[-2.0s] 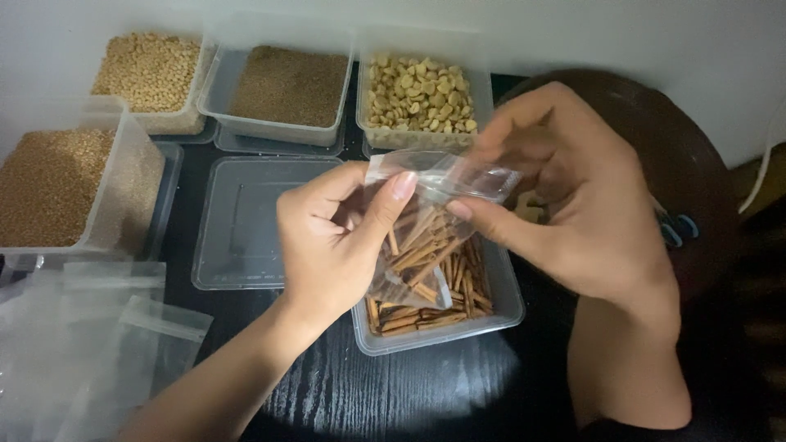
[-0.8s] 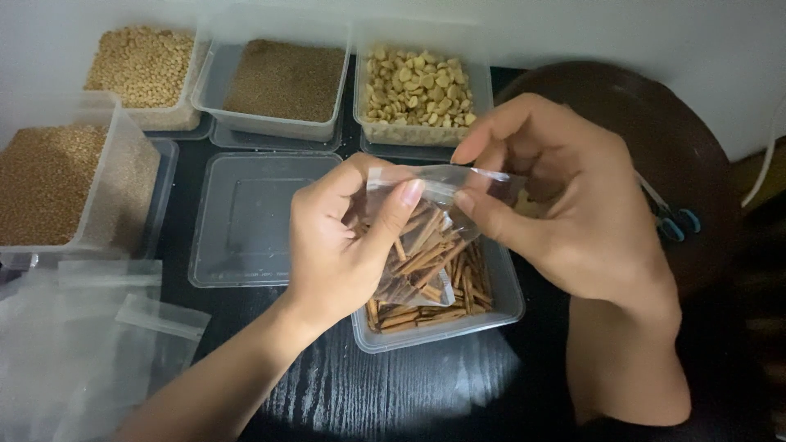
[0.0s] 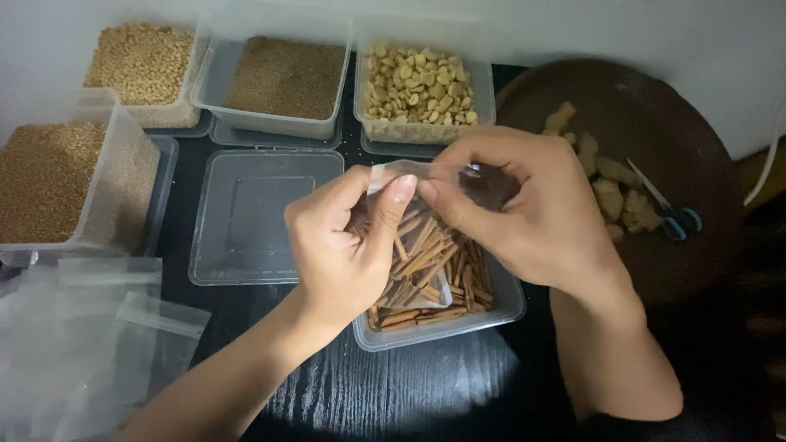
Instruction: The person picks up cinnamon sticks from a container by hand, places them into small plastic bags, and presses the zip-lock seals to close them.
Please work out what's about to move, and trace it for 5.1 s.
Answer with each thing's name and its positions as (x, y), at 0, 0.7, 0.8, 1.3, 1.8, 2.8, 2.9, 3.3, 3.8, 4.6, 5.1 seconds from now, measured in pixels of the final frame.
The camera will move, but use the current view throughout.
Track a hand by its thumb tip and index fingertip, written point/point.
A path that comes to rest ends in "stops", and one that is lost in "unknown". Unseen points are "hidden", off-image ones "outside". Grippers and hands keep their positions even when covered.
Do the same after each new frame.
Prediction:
clear zip-lock bag of cinnamon sticks: (419, 236) (418, 237) (415, 237) (415, 230) (407, 232) (384, 241) (386, 248) (389, 252) (398, 240) (405, 205) (391, 191)
left hand: (406, 186)/(407, 188) (397, 185)/(414, 199) (400, 185)/(402, 203) (395, 180)/(402, 176) (409, 177)/(412, 180) (403, 196)/(401, 192) (405, 200)/(406, 205) (403, 199)/(408, 203) (406, 191)/(411, 178) (421, 268)/(432, 125) (408, 252)/(400, 141)
right hand: (421, 187)/(429, 193) (420, 193)/(430, 203) (414, 198)/(424, 206) (431, 183)/(442, 193) (426, 186)/(462, 208) (423, 198)/(416, 203) (420, 204)/(411, 204) (417, 198)/(423, 216) (424, 163)/(431, 180) (428, 226)/(427, 235) (406, 256)/(395, 194)

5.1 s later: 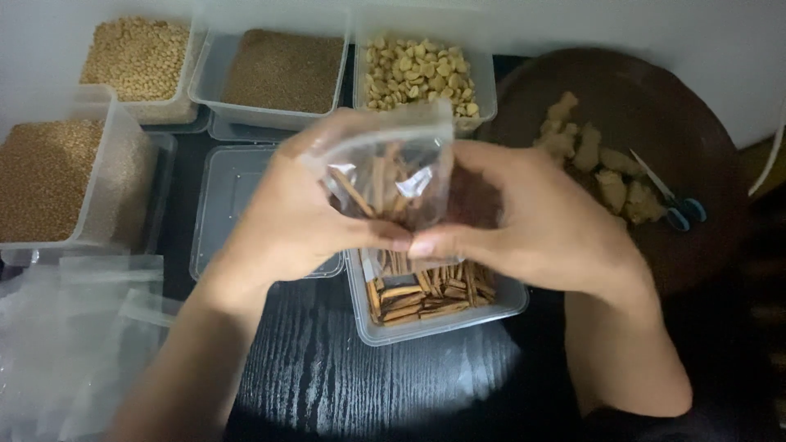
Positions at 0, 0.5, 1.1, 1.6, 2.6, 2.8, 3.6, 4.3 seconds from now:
clear zip-lock bag of cinnamon sticks: (393, 187) (416, 200) (406, 231) (420, 248) (385, 188) (392, 183) (394, 197) (396, 170)
left hand: (412, 248)/(402, 135) (437, 260)/(430, 160) (399, 175)/(405, 168) (401, 202)/(408, 197) (350, 157)/(347, 158) (366, 158)/(362, 160) (370, 173)/(371, 168) (416, 223)/(416, 191)
right hand: (410, 252)/(398, 189) (413, 227)/(408, 182) (416, 192)/(418, 195) (409, 191)/(426, 210) (405, 231)/(438, 191) (383, 232)/(385, 184) (385, 217)/(389, 176) (438, 141)/(443, 134)

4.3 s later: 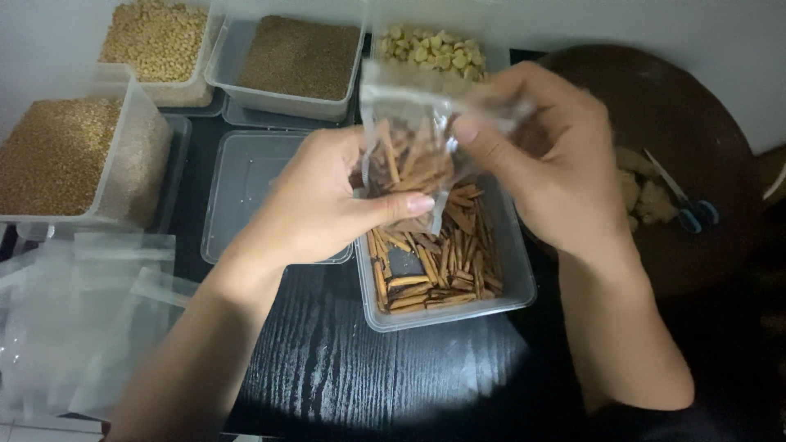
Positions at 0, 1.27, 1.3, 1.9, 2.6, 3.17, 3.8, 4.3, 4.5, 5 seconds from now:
clear zip-lock bag of cinnamon sticks: (415, 150) (276, 289) (272, 295) (242, 337) (246, 335) (236, 345) (216, 275) stops
empty clear zip-lock bag: (150, 328) (150, 328) (150, 328) (150, 328) (150, 328) (165, 329) (172, 309) (368, 251) (428, 213) (469, 201)
left hand: (431, 205)/(431, 175) (248, 329)/(244, 288) (239, 334)/(237, 296) (205, 354)/(191, 352) (201, 343)/(208, 340) (174, 370)/(111, 350) (177, 365)/(37, 364) (379, 360)/(287, 280) (373, 299)/(327, 221) (408, 228)/(398, 225)
right hand: (457, 123)/(462, 116) (323, 311)/(281, 242) (317, 322)/(273, 255) (278, 393)/(240, 337) (269, 371)/(235, 339) (278, 349)/(224, 347) (265, 357)/(216, 320) (386, 251)/(398, 279) (489, 193)/(496, 225) (538, 169)/(539, 211)

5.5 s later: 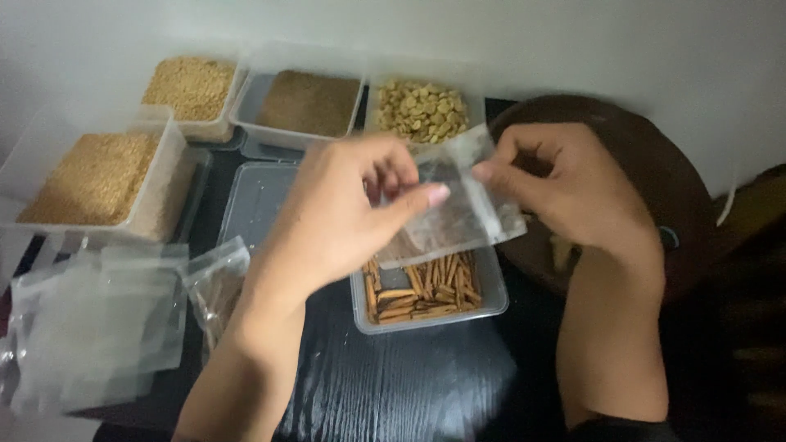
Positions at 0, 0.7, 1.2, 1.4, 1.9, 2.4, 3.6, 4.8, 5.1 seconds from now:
empty clear zip-lock bag: (448, 199) (453, 218) (444, 221) (446, 217) (444, 191) (446, 194) (430, 191) (436, 203) (433, 177)
left hand: (434, 195)/(418, 198) (458, 187)/(439, 235) (443, 181)/(422, 225) (438, 186)/(416, 224) (431, 210)/(407, 226) (458, 183)/(456, 221) (435, 211)/(423, 226) (463, 219)/(468, 209) (436, 207)/(447, 175)
right hand: (477, 171)/(493, 195) (428, 214)/(462, 229) (440, 189)/(447, 218) (449, 191)/(453, 214) (448, 213)/(454, 224) (440, 186)/(448, 213) (437, 212)/(438, 226) (446, 185)/(455, 187) (454, 190)/(452, 174)

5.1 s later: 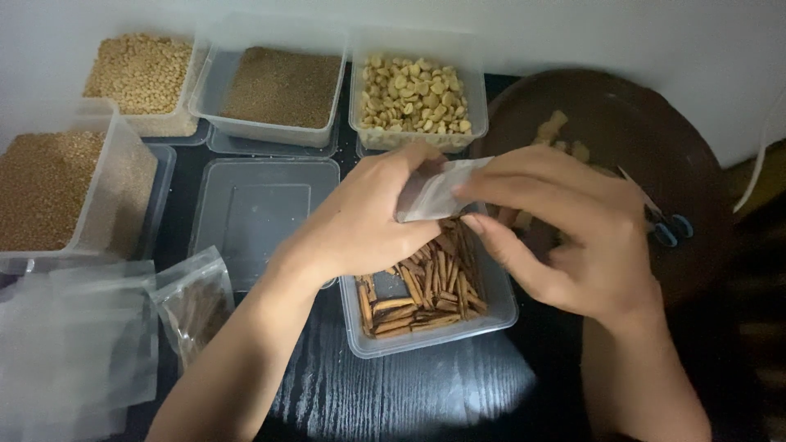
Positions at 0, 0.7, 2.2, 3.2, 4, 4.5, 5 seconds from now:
empty clear zip-lock bag: (436, 193) (436, 204) (434, 197) (436, 197) (345, 218) (346, 231) (344, 235)
left hand: (438, 220)/(448, 179) (418, 225)/(443, 200) (398, 229)/(412, 193) (440, 217)/(440, 160) (374, 244)/(370, 210) (368, 256)/(355, 211) (366, 253)/(355, 211)
right hand: (465, 213)/(461, 192) (435, 245)/(405, 223) (437, 250)/(410, 184) (437, 251)/(427, 165) (435, 234)/(442, 235) (390, 269)/(383, 238) (397, 268)/(398, 221)

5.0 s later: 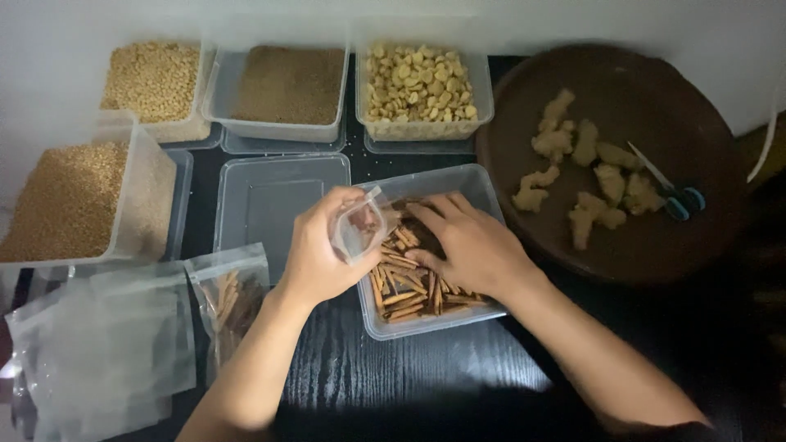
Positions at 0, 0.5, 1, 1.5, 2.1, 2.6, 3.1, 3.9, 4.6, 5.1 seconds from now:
empty clear zip-lock bag: (361, 226) (346, 224) (351, 224) (361, 231) (363, 227) (365, 228) (361, 226) (362, 224) (305, 246) (305, 246)
left hand: (382, 242)/(370, 204) (366, 232)/(360, 201) (381, 238)/(368, 200) (384, 244)/(368, 204) (383, 241)/(371, 207) (385, 247)/(373, 210) (387, 246)/(373, 204) (386, 246)/(372, 203) (402, 289)/(374, 182) unknown
right hand: (412, 256)/(411, 211) (428, 230)/(418, 208) (421, 238)/(403, 208) (431, 230)/(413, 212) (425, 259)/(444, 218) (411, 256)/(407, 219) (430, 213)/(425, 177) (421, 227)/(427, 213) (425, 230)/(432, 218) (431, 231)/(433, 215)

